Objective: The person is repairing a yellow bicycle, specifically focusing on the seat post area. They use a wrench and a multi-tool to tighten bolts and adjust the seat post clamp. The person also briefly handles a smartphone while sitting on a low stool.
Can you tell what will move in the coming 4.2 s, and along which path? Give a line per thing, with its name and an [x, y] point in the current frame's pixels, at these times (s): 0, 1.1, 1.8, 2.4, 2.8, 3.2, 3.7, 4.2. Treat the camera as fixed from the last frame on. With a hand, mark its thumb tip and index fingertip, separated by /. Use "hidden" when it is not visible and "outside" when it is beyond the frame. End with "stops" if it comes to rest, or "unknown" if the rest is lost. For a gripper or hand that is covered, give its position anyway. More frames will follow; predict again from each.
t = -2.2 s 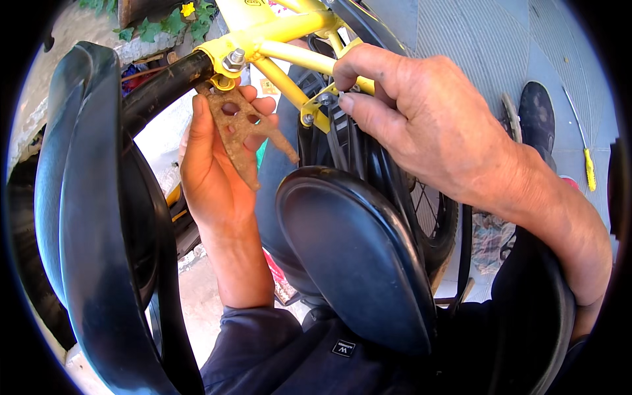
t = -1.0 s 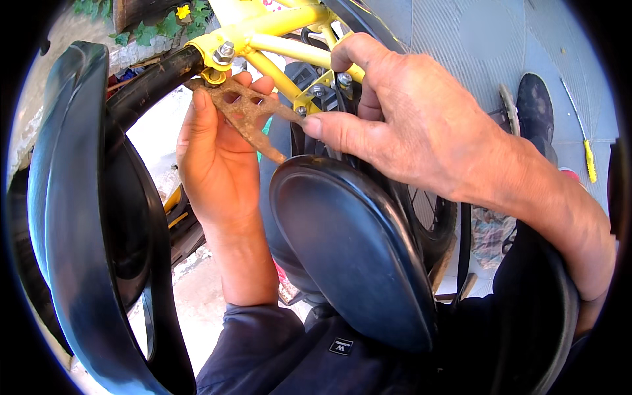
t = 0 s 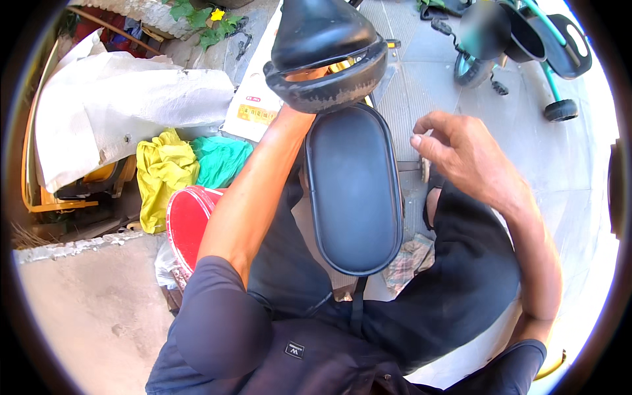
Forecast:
rusty flat multi-hole wrench: hidden [301, 88] [335, 76] [348, 84] [356, 85] [349, 83] [356, 75] [352, 74]
left hand: [338, 62]/[339, 38] [290, 68]/[297, 75] [342, 92]/[346, 95] [326, 60]/[339, 68] [344, 63]/[354, 71] [338, 62]/[352, 70] [347, 66]/[356, 73] [348, 65]/[349, 65]
right hand: [422, 141]/[426, 140] [346, 141]/[362, 125] [351, 117]/[369, 117] [354, 115]/[369, 108] [350, 110]/[354, 96] [345, 100]/[345, 88] [357, 100]/[359, 88] [352, 102]/[351, 86]

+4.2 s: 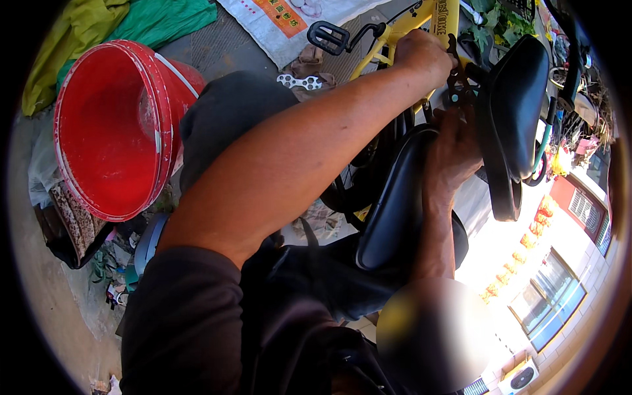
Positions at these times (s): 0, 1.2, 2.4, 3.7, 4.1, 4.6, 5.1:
rusty flat multi-hole wrench: [457, 81] [463, 83] [465, 81] [468, 74] [458, 82] [454, 86] [413, 72]
left hand: [450, 61]/[444, 57] [452, 65]/[449, 65] [450, 59]/[451, 58] [453, 82]/[457, 58] [442, 82]/[442, 64] [452, 56]/[438, 64] [426, 88]/[413, 82]
right hand: [454, 112]/[459, 97] [464, 114]/[474, 105] [463, 102]/[458, 102] [467, 92]/[467, 94] [459, 103]/[461, 107] [453, 108]/[452, 98] [530, 200]/[509, 167]

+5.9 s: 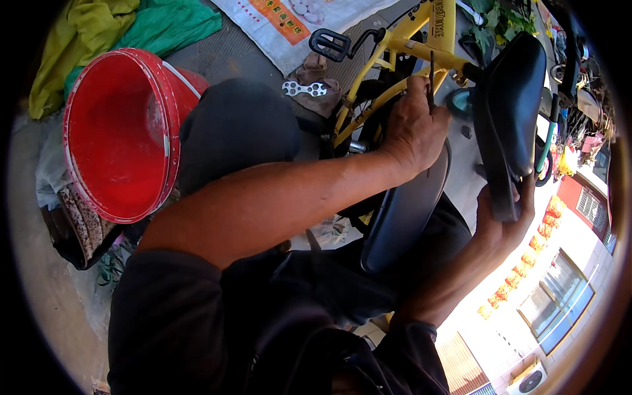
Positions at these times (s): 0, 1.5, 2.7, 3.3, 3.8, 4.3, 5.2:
rusty flat multi-hole wrench: [432, 91] [412, 91] [470, 170] [377, 248] [341, 228] [382, 246] hidden
left hand: [437, 108]/[427, 89] [419, 66]/[418, 64] [426, 102]/[409, 89] [428, 139]/[412, 115] [425, 133]/[410, 112] [422, 124]/[410, 106] [422, 120]/[415, 105]
right hand: [533, 172]/[525, 165] [498, 149]/[481, 135] [475, 249]/[466, 234] [377, 259]/[371, 257] [339, 233]/[332, 233] [382, 255]/[375, 254] [402, 241]/[405, 239]

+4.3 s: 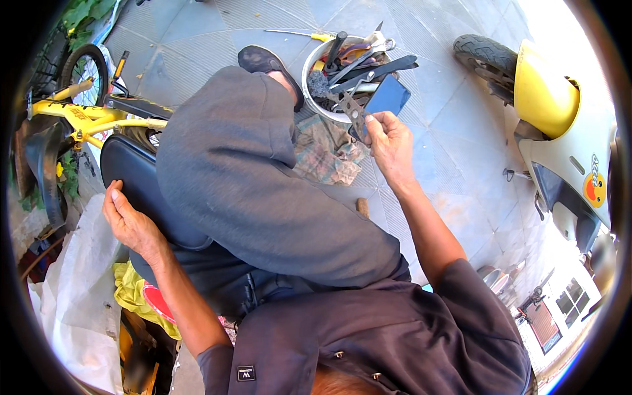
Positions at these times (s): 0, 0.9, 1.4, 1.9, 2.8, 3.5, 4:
blue smartphone: [389, 98] [389, 98] [389, 98] [389, 98] [383, 126] [366, 152] [349, 152]
right hand: [369, 119]/[366, 126] [379, 65]/[380, 59] [375, 65]/[373, 58] [429, 61]/[426, 64] [372, 125]/[398, 131] [367, 151]/[367, 148] [385, 122]/[383, 124]

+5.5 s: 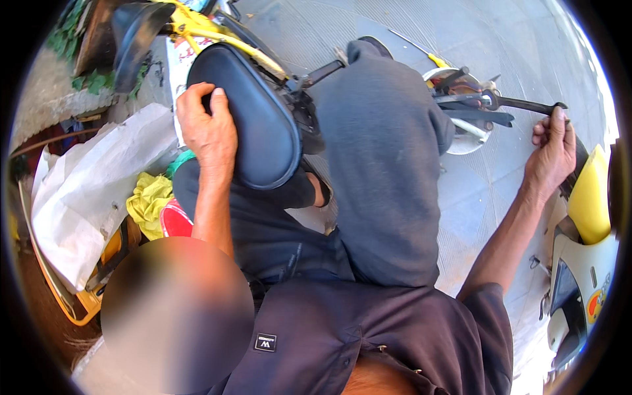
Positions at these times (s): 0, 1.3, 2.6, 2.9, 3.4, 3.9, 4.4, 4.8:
dark open-end wrench: [526, 105] [196, 38] [197, 28] [193, 33] [195, 32] [208, 41] [211, 42] [178, 40]
left hand: [213, 94]/[206, 90] [197, 59]/[212, 57] [209, 35]/[209, 43] [201, 39]/[203, 46] [206, 45]/[210, 45] [209, 45]/[217, 44] [199, 45]/[216, 36] [175, 47]/[185, 49]
right hand: [553, 107]/[547, 104] [221, 46]/[238, 29] [198, 20]/[218, 19] [187, 37]/[210, 30] [202, 74]/[220, 44] [219, 47]/[223, 26] [211, 40]/[208, 24] [186, 27]/[195, 11]

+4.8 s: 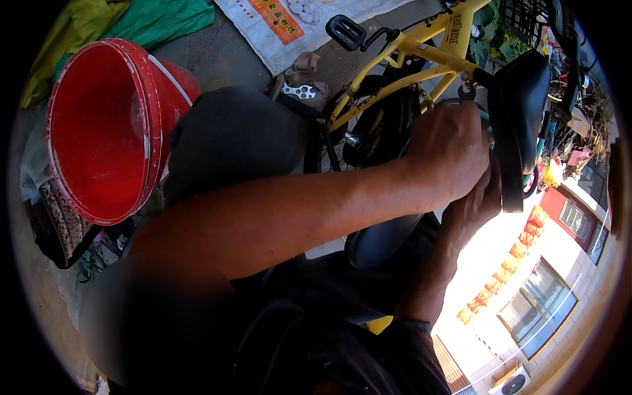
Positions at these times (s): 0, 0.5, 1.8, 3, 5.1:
dark open-end wrench: [468, 97] [470, 103] [450, 130] [430, 31] hidden
left hand: [479, 139]/[467, 132] [474, 150]/[464, 152] [471, 85]/[468, 72] [447, 46]/[449, 38] [458, 30]/[452, 45]
right hand: [488, 160]/[489, 144] [483, 151]/[492, 136] [459, 129]/[459, 123] [359, 256]/[351, 250] [298, 211]/[309, 197]

